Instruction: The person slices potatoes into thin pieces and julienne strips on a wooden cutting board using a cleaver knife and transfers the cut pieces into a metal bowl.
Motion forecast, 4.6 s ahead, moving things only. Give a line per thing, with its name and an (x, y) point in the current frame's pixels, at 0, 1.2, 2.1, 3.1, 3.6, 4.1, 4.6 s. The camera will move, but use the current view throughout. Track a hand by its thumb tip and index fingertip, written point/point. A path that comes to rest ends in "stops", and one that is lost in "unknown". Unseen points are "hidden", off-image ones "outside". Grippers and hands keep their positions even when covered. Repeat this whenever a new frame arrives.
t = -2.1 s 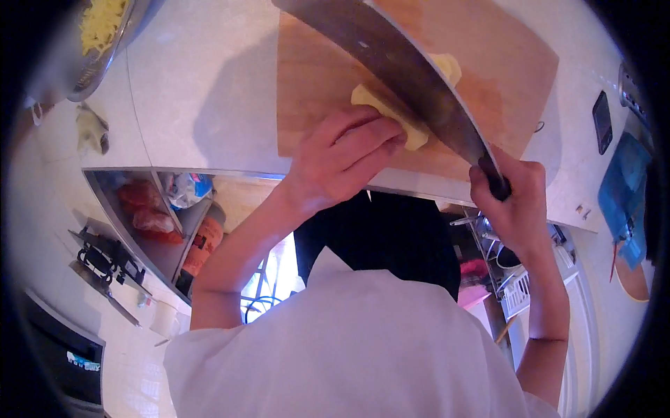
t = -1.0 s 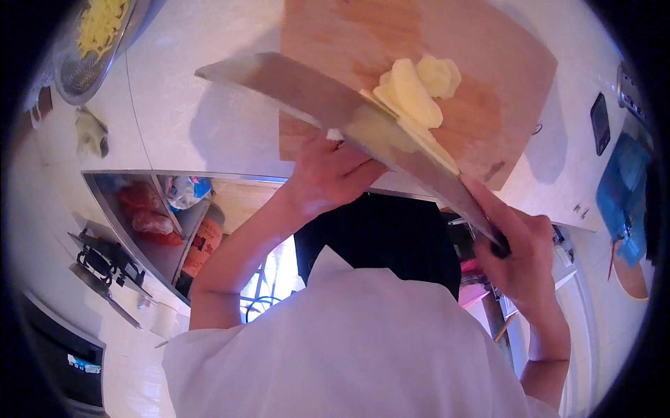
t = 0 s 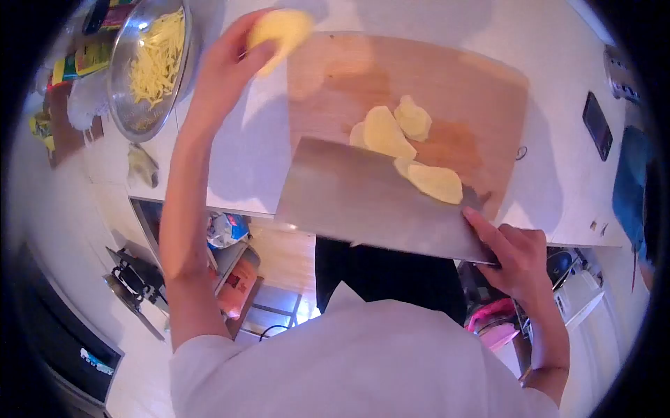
cleaver with dark handle: (382, 204) (442, 253) (494, 91) (475, 83) stops
peeled potato chunk: (278, 36) (333, 43) stops
stack of potato slices: (382, 134) (382, 134) (382, 134) (343, 173) (359, 175) (345, 179) (323, 171)
thin potato slice: hidden hidden hidden (363, 145) (383, 144) (409, 129) (332, 170)
left hand: (277, 46)/(274, 18) (401, 221)/(437, 183) (350, 179)/(344, 152) (335, 197)/(337, 158) (358, 157)/(359, 131) (335, 174)/(331, 166) (314, 193)/(307, 167)
right hand: (484, 259)/(472, 212) (476, 262)/(466, 245) (521, 177)/(528, 141) (386, 165)/(366, 119) (404, 149)/(405, 137) (433, 125)/(435, 118) (351, 166)/(347, 153)

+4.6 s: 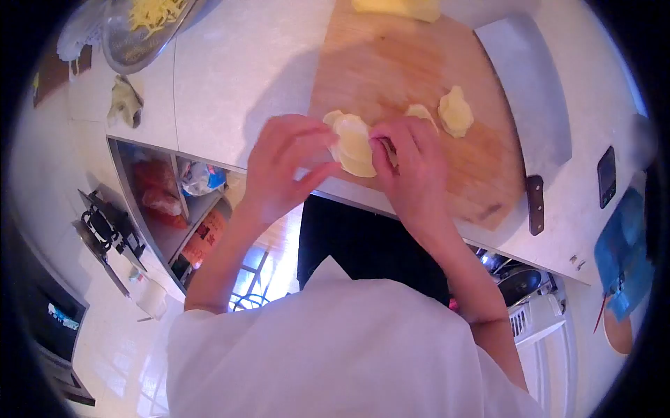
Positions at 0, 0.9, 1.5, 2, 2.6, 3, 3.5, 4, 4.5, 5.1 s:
stack of potato slices: (347, 143) (377, 153) (371, 144) (362, 140) (371, 150) (372, 146) (351, 145) (368, 136) (373, 133) (367, 136)
thin potato slice: (420, 114) (402, 124) (393, 125) (394, 140) hidden hidden hidden hidden hidden hidden
small potato end slices: (454, 112) (454, 112) (454, 112) (454, 112) (455, 108) (456, 127) (357, 136) hidden hidden hidden
left hand: (330, 166)/(333, 135) (348, 168)/(383, 136) (362, 169)/(377, 152) (340, 172)/(349, 158) (358, 170)/(385, 132) (342, 150)/(363, 126) (340, 172)/(341, 118) (329, 163)/(321, 139) (359, 166)/(365, 158) (322, 178)/(322, 165)
right hand: (378, 145)/(379, 130) (421, 150)/(424, 119) (419, 136)/(420, 111) (426, 144)/(423, 128) (465, 123)/(475, 96) (458, 135)/(465, 114) (368, 160)/(370, 133) (422, 178)/(429, 145) (433, 182)/(441, 160) (539, 190)/(545, 177)

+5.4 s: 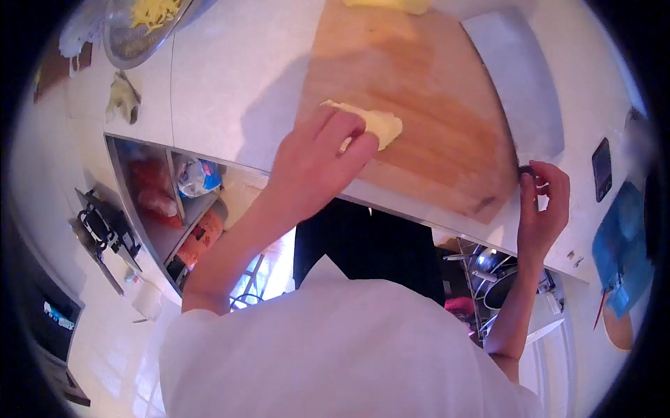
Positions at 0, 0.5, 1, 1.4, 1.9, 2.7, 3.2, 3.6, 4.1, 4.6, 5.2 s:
cleaver with dark handle: (523, 94) (522, 93) (534, 117) (468, 137) (444, 137) (479, 132) (454, 134) (428, 139) (408, 146) (470, 130) (459, 131)
stack of potato slices: (368, 124) (355, 135) (373, 141) (384, 125) (384, 129) (388, 145) (388, 127) (384, 124) (391, 129) (393, 132) (389, 122)
left hand: (352, 149)/(363, 138) (339, 156)/(371, 118) (354, 142)/(388, 126) (353, 158)/(381, 148) (361, 142)/(391, 138) (369, 143)/(413, 130) (365, 140)/(402, 130) (362, 144)/(389, 133) (357, 159)/(378, 145) (375, 149)/(395, 135) (369, 153)/(389, 146)
right hand: (530, 178)/(537, 167) (515, 191)/(540, 157) (520, 222)/(547, 181) (486, 253)/(494, 208) (469, 256)/(476, 210) (483, 249)/(495, 206) (477, 254)/(484, 208) (468, 257)/(472, 208) (467, 280)/(472, 227) (482, 259)/(493, 215) (486, 253)/(492, 209)

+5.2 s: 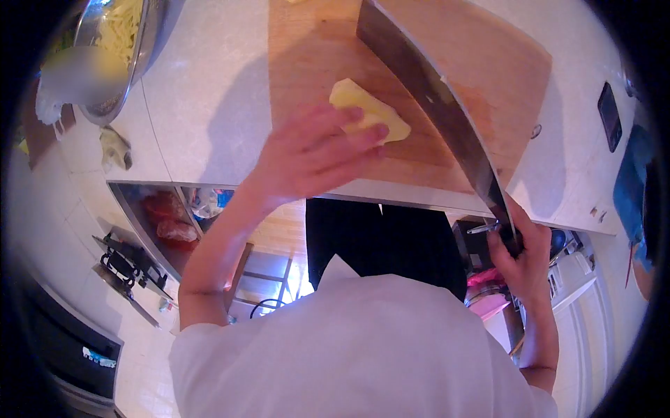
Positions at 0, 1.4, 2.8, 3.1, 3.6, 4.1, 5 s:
cleaver with dark handle: (442, 107) (380, 140) (372, 138) (367, 139) (356, 107) (367, 141) (357, 141)
left hand: (351, 151)/(368, 140) (342, 156)/(355, 143) (343, 150)/(352, 142) (345, 158)/(352, 149) (347, 144)/(363, 137) (341, 156)/(351, 148) (343, 155)/(350, 147)
right hand: (497, 236)/(496, 187) (471, 269)/(468, 209) (469, 270)/(464, 204) (474, 261)/(462, 207) (446, 219)/(432, 159) (466, 264)/(457, 205) (466, 264)/(454, 210)

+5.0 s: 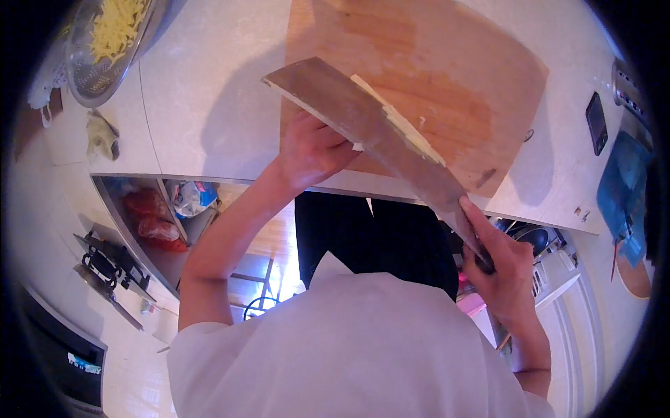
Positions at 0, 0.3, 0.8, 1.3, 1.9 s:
cleaver with dark handle: (372, 136) (361, 103) (378, 132) (378, 94) (381, 81)
left hand: (352, 150)/(361, 142) (356, 141)/(376, 132) (350, 146)/(359, 138) (352, 141)/(369, 132) (353, 138)/(372, 129)
right hand: (473, 254)/(465, 204) (447, 218)/(437, 158) (468, 255)/(463, 198) (465, 233)/(458, 169) (442, 202)/(434, 138)

